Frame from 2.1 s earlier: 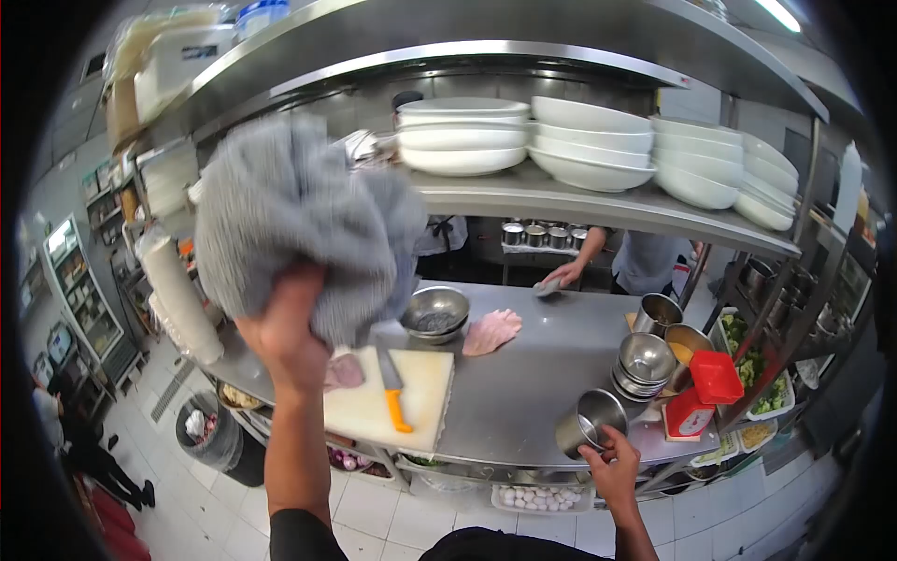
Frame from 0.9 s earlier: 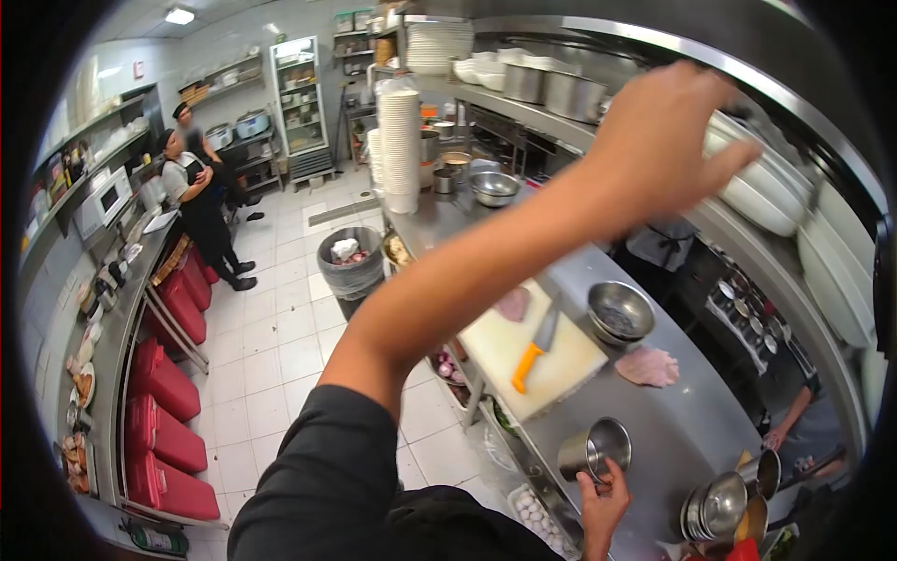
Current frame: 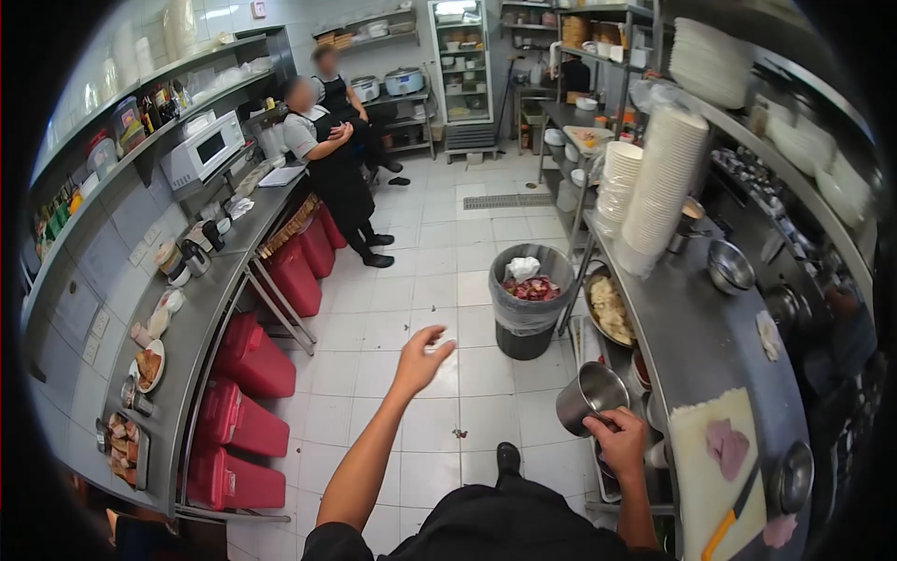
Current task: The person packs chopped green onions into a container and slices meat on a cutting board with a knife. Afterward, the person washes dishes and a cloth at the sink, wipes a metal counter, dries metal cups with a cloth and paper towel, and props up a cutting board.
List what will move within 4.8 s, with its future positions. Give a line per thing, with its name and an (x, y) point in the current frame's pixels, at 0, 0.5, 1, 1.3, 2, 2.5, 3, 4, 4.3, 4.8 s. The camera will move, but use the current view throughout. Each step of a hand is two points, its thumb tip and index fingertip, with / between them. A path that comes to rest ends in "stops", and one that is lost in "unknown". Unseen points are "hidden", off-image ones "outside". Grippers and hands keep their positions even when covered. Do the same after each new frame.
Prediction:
steel cup: (593, 398) (493, 209) (481, 188) (498, 183) (482, 117) (509, 105) (532, 99) (553, 94) (571, 86) (561, 109)
white paper towel: hidden hidden hidden hidden hidden hidden hidden (623, 36) (585, 49) (571, 113)
left hand: (449, 353)/(438, 335) (347, 373)/(312, 368) (359, 137)/(335, 122) (384, 113)/(363, 102) (439, 130)/(445, 143) (496, 100)/(512, 104) (520, 93)/(534, 98) (543, 88)/(556, 93) (560, 81)/(574, 86) (558, 101)/(566, 109)
right hand: (588, 424)/(597, 417) (490, 229)/(498, 226) (477, 197)/(486, 197) (493, 188)/(500, 189) (480, 120)/(484, 121) (524, 80)/(525, 79) (632, 47)/(636, 47) (622, 28)/(625, 26) (586, 45)/(588, 44) (557, 115)/(557, 116)

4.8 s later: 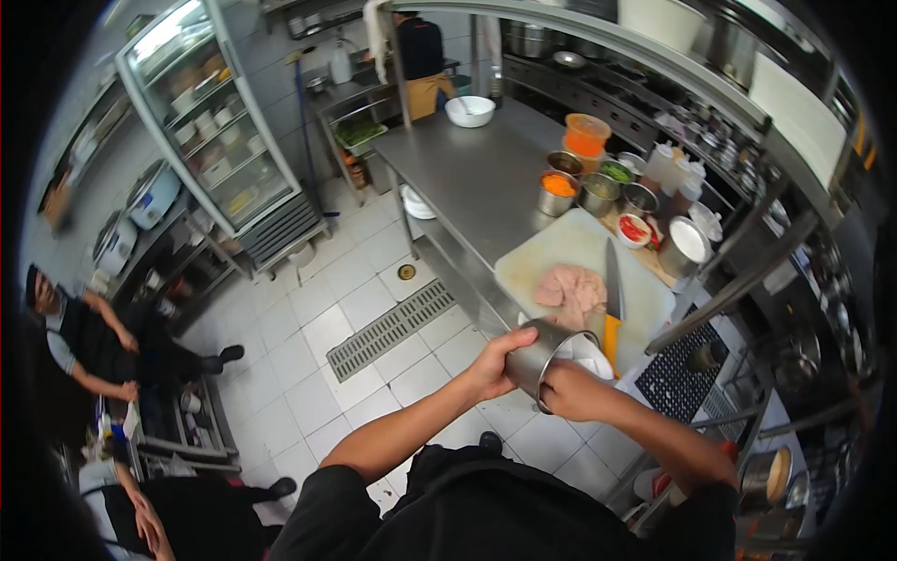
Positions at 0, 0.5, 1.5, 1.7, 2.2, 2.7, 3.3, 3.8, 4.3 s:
steel cup: (549, 362) (487, 393) (512, 383) (507, 356) (471, 388) (435, 325) (418, 298) (423, 318) (466, 369)
white paper towel: (586, 358) hidden hidden (522, 400) (502, 381) (488, 305) (430, 270) (463, 293) (485, 384)
left hand: (532, 328)/(554, 324) (475, 360)/(497, 368) (509, 379)/(511, 341) (504, 363)/(510, 305) (450, 365)/(479, 367) (416, 287)/(432, 296) (382, 282)/(416, 260) (422, 269)/(438, 290) (444, 345)/(462, 347)
right hand: (541, 388)/(534, 377) (486, 384)/(480, 375) (505, 382)/(491, 367) (527, 365)/(510, 347) (468, 404)/(461, 404) (467, 349)/(459, 341) (434, 255)/(433, 239) (443, 335)/(430, 327) (477, 364)/(465, 349)

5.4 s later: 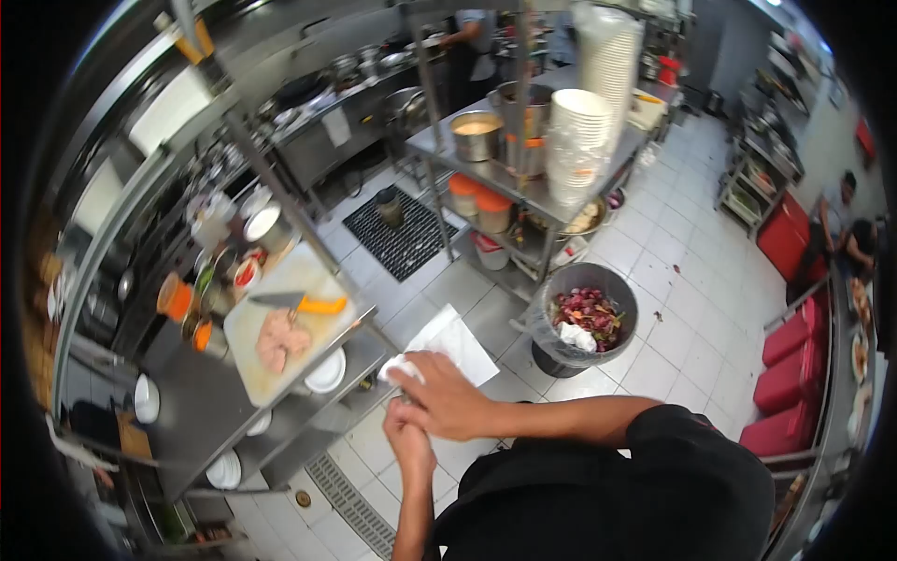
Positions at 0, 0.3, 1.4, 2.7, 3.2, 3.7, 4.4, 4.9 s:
steel cup: (416, 397) (570, 347) (649, 258) (607, 226) (713, 222) (732, 141) (750, 110) (715, 100)
white paper towel: (442, 351) (512, 332) (681, 277) (641, 280) hidden hidden hidden hidden
left hand: (415, 397)/(414, 399) (551, 353)/(546, 361) (667, 265)/(671, 219) (609, 214)/(601, 224) (704, 209)/(710, 217) (726, 131)/(731, 139) (742, 102)/(749, 108) (711, 94)/(714, 100)
right hand: (401, 409)/(397, 365) (564, 288)/(540, 318) (666, 259)/(662, 257) (632, 284)/(630, 277) (736, 261)/(732, 263) (763, 187)/(761, 190) (755, 245)/(756, 247) (733, 105)/(730, 103)

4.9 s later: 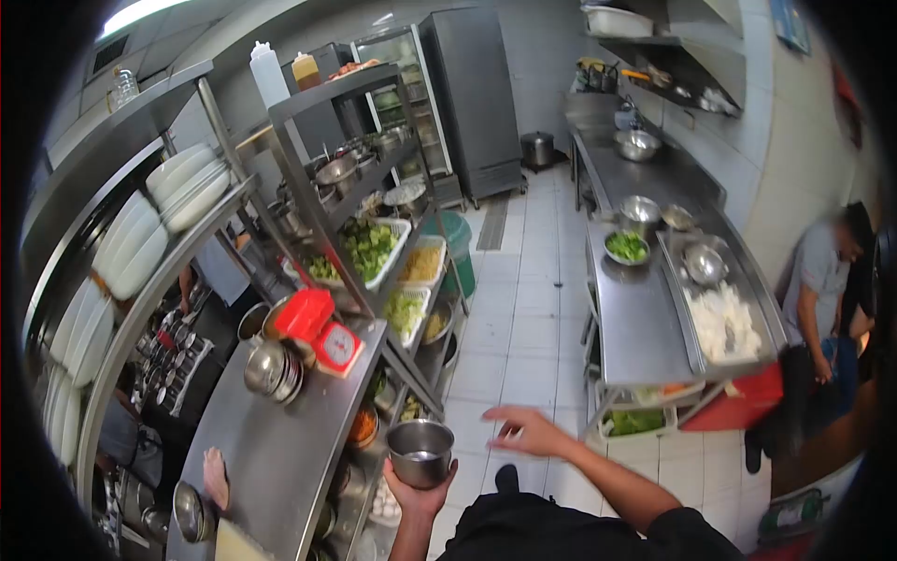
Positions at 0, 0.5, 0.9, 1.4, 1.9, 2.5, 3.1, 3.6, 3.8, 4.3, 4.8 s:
steel cup: (421, 452) (522, 266) (531, 216) (551, 195) (558, 171) (540, 144) (568, 129) (594, 132) (602, 121) (606, 116) (606, 116)
left hand: (388, 454)/(422, 437) (493, 230)/(520, 237) (457, 310)/(450, 319) (488, 189)/(484, 197) (493, 204)/(491, 208) (495, 170)/(490, 171) (526, 139)/(524, 140) (544, 123)/(544, 124) (558, 110)/(558, 111) (591, 94)/(595, 97) (632, 82)/(637, 88)
right hand: (495, 445)/(489, 416) (525, 249)/(528, 240) (531, 190)/(534, 190) (540, 165)/(544, 165) (555, 145)/(557, 147) (540, 123)/(540, 125) (563, 110)/(563, 111) (585, 113)/(586, 114) (588, 107)/(591, 106) (603, 105)/(604, 108) (659, 97)/(663, 103)

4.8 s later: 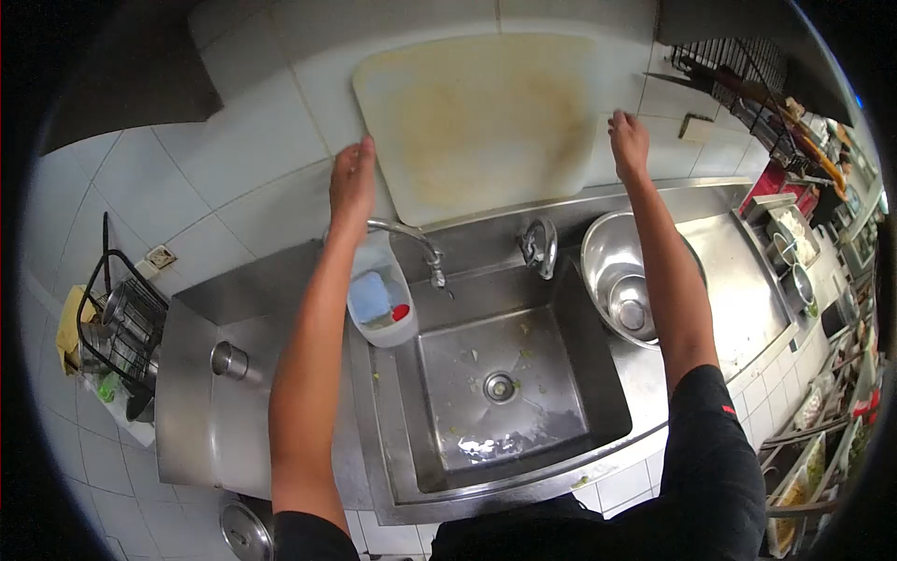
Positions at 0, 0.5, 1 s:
left hand: (366, 140)/(363, 150) (377, 123)/(367, 135) (381, 128)/(369, 137)
right hand: (614, 108)/(610, 116) (574, 137)/(581, 131) (558, 154)/(559, 149)

